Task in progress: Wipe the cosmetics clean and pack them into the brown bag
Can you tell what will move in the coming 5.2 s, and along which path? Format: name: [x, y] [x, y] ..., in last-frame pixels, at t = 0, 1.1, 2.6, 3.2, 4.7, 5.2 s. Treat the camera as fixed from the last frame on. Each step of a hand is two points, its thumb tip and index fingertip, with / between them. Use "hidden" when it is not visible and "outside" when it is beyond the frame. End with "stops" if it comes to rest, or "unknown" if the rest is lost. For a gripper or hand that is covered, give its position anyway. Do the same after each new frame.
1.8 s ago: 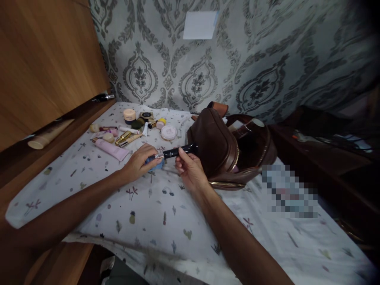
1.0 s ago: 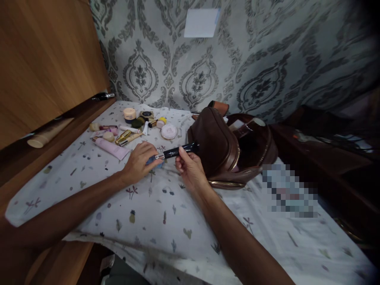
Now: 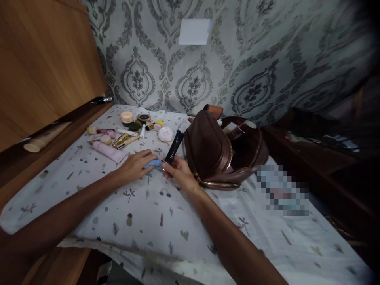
black cosmetic tube with silver cap: [174, 148] [154, 145] [251, 132] hidden hidden hidden
blue cloth: [153, 164] [144, 159] [151, 163] stops
left hand: [155, 165]/[158, 162] [153, 149]/[149, 155] [206, 170]/[228, 161] [205, 171]/[230, 160] unknown
right hand: [159, 163]/[165, 161] [158, 164]/[162, 159] [259, 129]/[253, 127] [242, 132]/[241, 130] [172, 192]/[168, 189] [143, 192]/[144, 194]

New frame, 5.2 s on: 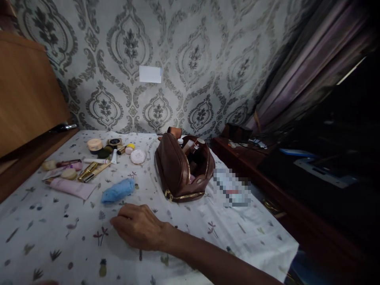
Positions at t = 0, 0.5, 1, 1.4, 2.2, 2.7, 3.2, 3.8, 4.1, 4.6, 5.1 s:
small pink bottle with yellow cap: [130, 148] [130, 148] [130, 148] [130, 152] [128, 161] [127, 168] [141, 182] [136, 187] [136, 189] [136, 187] [139, 187]
right hand: [116, 225]/[117, 228] [126, 208]/[119, 207] [126, 208]/[118, 208] [126, 210]/[118, 210] [128, 206]/[120, 206] [139, 190]/[132, 184] [136, 189]/[142, 171] [135, 196]/[137, 184] [135, 197]/[135, 186] [133, 194]/[136, 184] [136, 194]/[138, 183]

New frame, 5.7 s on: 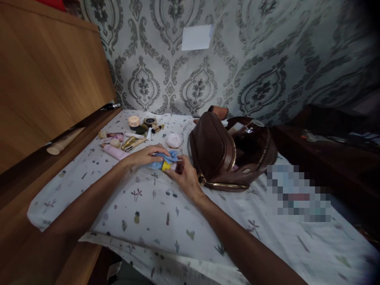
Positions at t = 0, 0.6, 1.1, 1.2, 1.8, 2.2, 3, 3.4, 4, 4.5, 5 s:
blue cloth: [163, 160] [164, 160] [163, 160] [163, 160] [167, 158] [167, 154] [165, 157] [160, 152] [159, 156] [162, 158] [162, 156]
small pink bottle with yellow cap: [169, 166] [172, 165] [172, 163] [171, 163] [176, 160] [174, 160] [177, 155] [174, 156] stops
left hand: [165, 160]/[170, 158] [169, 166]/[170, 159] [167, 167]/[171, 157] [168, 163]/[169, 158] [174, 163]/[176, 155] [174, 158]/[175, 154] [174, 157]/[175, 152] [170, 146]/[162, 151] [170, 145]/[161, 156] [176, 162]/[173, 158] [175, 164]/[173, 155]
right hand: [166, 170]/[173, 158] [166, 169]/[171, 163] [167, 167]/[172, 160] [167, 165]/[173, 161] [176, 158]/[177, 157] [170, 162]/[176, 158] [179, 154]/[176, 159] [178, 157]/[175, 157] [172, 162]/[174, 153] [170, 165]/[177, 153] [177, 158]/[173, 151]

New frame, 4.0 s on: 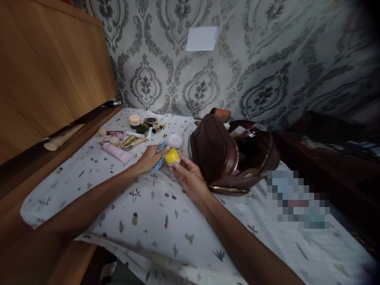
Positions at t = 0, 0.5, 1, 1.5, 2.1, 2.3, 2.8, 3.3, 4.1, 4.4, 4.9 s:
blue cloth: [160, 157] [163, 159] [163, 157] [162, 159] [160, 158] [158, 153] [163, 157] [164, 160] [160, 165] [157, 168] [164, 166]
small pink bottle with yellow cap: [173, 158] [175, 159] [175, 158] [176, 157] [179, 157] [178, 157] [174, 161] [172, 168] [175, 165] [172, 168] [182, 173]
left hand: [172, 145]/[162, 157] [177, 164]/[174, 159] [176, 165]/[174, 156] [175, 167]/[169, 165] [172, 159]/[167, 162] [170, 151]/[165, 156] [175, 153]/[169, 159] [175, 156]/[171, 156] [176, 153]/[169, 162] [176, 152]/[169, 163] [159, 178]/[171, 161]
right hand: [173, 163]/[175, 154] [171, 166]/[178, 154] [178, 159]/[174, 152] [173, 164]/[177, 153] [177, 165]/[177, 153] [175, 165]/[178, 153] [169, 167]/[174, 157] [168, 174]/[170, 159] [168, 168]/[172, 159] [166, 173]/[168, 161] [170, 186]/[177, 163]

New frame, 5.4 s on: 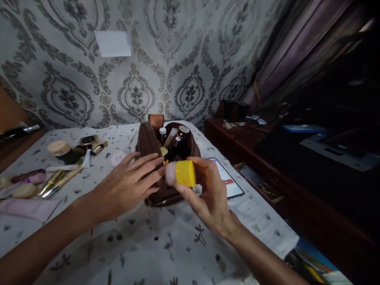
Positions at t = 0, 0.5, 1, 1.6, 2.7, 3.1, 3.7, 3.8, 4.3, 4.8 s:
small pink bottle with yellow cap: [181, 173] [189, 161] [162, 163] hidden [161, 171] [161, 171] [161, 171] [161, 171] hidden hidden
left hand: [156, 186]/[170, 172] [142, 187]/[164, 171] [143, 188]/[161, 172] [143, 188]/[158, 175] [143, 188]/[160, 172] [142, 189]/[158, 173] [145, 188]/[160, 172] stops
right hand: [176, 187]/[186, 160] [183, 171]/[189, 153] [160, 170]/[160, 162] [158, 173]/[155, 174] [172, 207]/[168, 190] [162, 208]/[166, 195] [164, 203]/[168, 194] [165, 202]/[169, 194] [187, 196]/[170, 195] [200, 200]/[174, 190]

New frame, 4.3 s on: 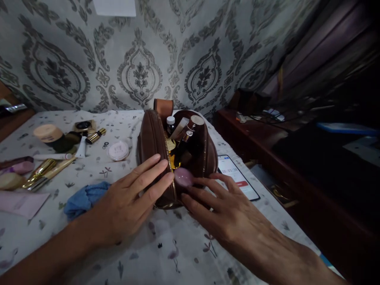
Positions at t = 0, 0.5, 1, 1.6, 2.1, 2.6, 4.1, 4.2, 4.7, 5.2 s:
blue cloth: [85, 199] [85, 199] [85, 199] [85, 199] [85, 199] [85, 199] [85, 199] [85, 199] [85, 199] [67, 192]
black and gold lipstick: [96, 135] [96, 135] [96, 135] [96, 135] [96, 135] hidden [97, 166] [99, 169] [117, 183] [111, 182]
left hand: [151, 193]/[176, 176] [151, 194]/[174, 176] [137, 199]/[156, 175] [115, 192]/[118, 173] [90, 148]/[92, 138] [92, 139]/[96, 137] [90, 172]/[97, 168] [92, 177]/[100, 169] [82, 203]/[89, 195] [66, 187]/[65, 190]
right hand: [201, 205]/[179, 202] [219, 211]/[185, 196] [201, 222]/[189, 198] [122, 255]/[113, 246] [94, 212]/[88, 203] [100, 211]/[90, 206] [111, 190]/[110, 178] [112, 189]/[111, 175] [105, 193]/[110, 186] [104, 191]/[114, 180]

